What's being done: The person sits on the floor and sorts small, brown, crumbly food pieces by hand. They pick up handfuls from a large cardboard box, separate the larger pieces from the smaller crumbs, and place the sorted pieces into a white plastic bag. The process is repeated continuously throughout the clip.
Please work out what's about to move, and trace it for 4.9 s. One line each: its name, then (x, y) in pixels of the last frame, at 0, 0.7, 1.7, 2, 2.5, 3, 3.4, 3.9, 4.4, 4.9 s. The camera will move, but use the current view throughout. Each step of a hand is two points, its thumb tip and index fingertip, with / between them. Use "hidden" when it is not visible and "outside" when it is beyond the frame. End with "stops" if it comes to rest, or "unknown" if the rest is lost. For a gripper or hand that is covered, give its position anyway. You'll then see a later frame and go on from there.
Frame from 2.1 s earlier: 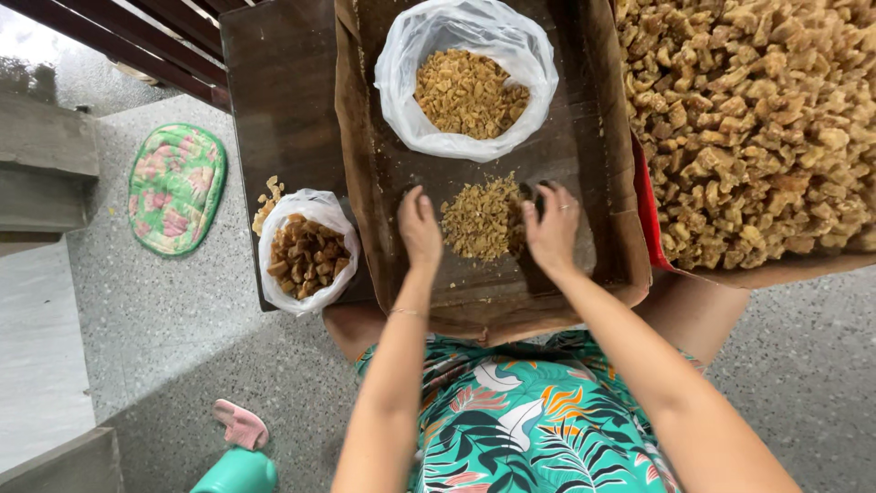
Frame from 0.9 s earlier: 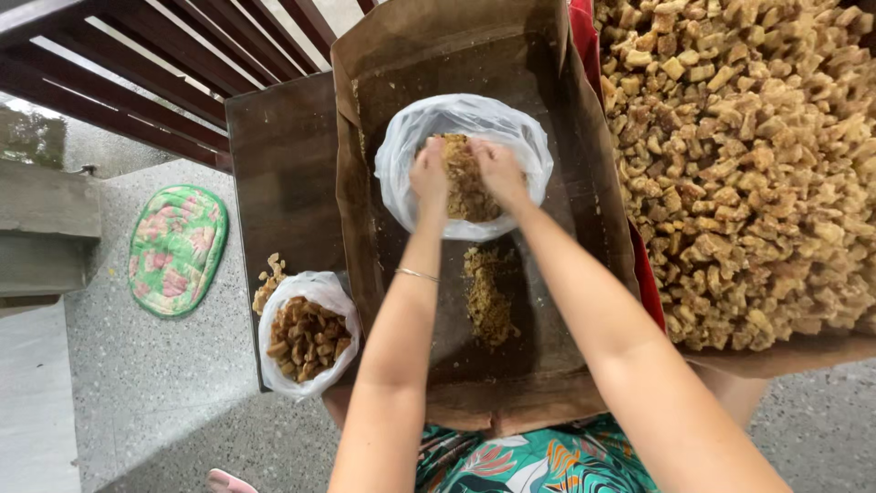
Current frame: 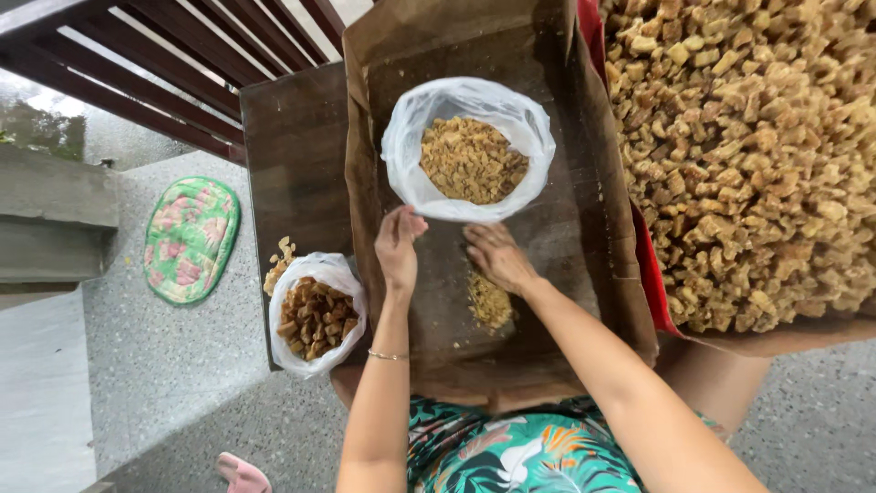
small pile of loose golden crumbs: (489, 299) (480, 308) (484, 277) (484, 277) (484, 277) (484, 277) (484, 277) (484, 277) (465, 276) (481, 288)
small pale food piece: hidden hidden hidden hidden hidden (429, 104) (280, 248) stops
left hand: (404, 215)/(410, 208) (417, 262)/(412, 249) (431, 261)/(414, 248) (428, 253)/(411, 240) (429, 252)/(412, 238) (430, 247)/(413, 233) (440, 247)/(420, 230) (431, 244)/(414, 229) (405, 250)/(399, 236) (412, 251)/(405, 237)
right hand: (470, 253)/(467, 232) (478, 347)/(467, 292) (464, 164)/(470, 161) (459, 118)/(459, 114) (449, 136)/(455, 128) (423, 117)/(422, 111) (271, 253)/(271, 249) (443, 211)/(438, 207) (473, 261)/(473, 240) (464, 261)/(460, 253)

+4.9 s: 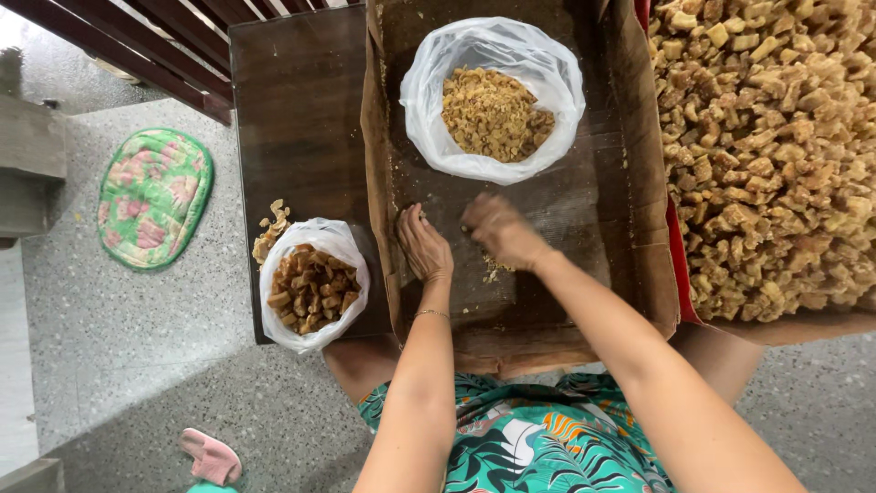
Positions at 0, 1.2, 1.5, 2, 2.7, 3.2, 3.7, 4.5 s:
small pile of loose golden crumbs: (497, 262) (488, 251) (494, 243) (506, 254) (491, 254) (513, 265) (513, 265) (505, 281)
left hand: (424, 220)/(417, 205) (434, 216)/(421, 203) (435, 215)/(421, 204) (437, 218)/(422, 207) (433, 216)/(422, 203) (454, 274)/(449, 264) (467, 242)/(473, 237) (464, 264)/(460, 242)
right hand: (478, 234)/(473, 226) (489, 259)/(488, 252) (486, 233)/(494, 233) (497, 63)/(489, 60) (475, 254)/(472, 230) (557, 257)/(551, 235) (545, 235)/(538, 220) (498, 285)/(490, 270)

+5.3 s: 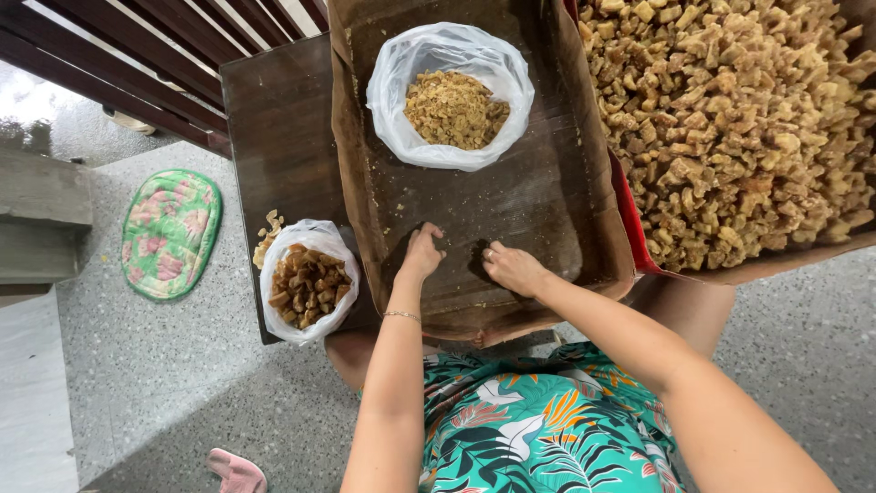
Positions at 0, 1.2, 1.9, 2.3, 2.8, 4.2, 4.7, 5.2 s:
white plastic bag of fine golden crumbs: (449, 97) (449, 97) (438, 109) (279, 16) (205, 136) outside stops
left hand: (444, 254)/(438, 236) (437, 50)/(452, 54) (397, 118)/(382, 87) (234, 64)/(203, 16) (225, 195)/(194, 182) (429, 183)/(400, 135) (454, 177)/(415, 140) (535, 114)/(525, 80)
right hand: (499, 268)/(494, 263) (442, 78)/(437, 50) (495, 87)/(502, 86) outside (256, 84)/(242, 65) (696, 7)/outside (714, 71)/(704, 38) (758, 59)/(749, 42)

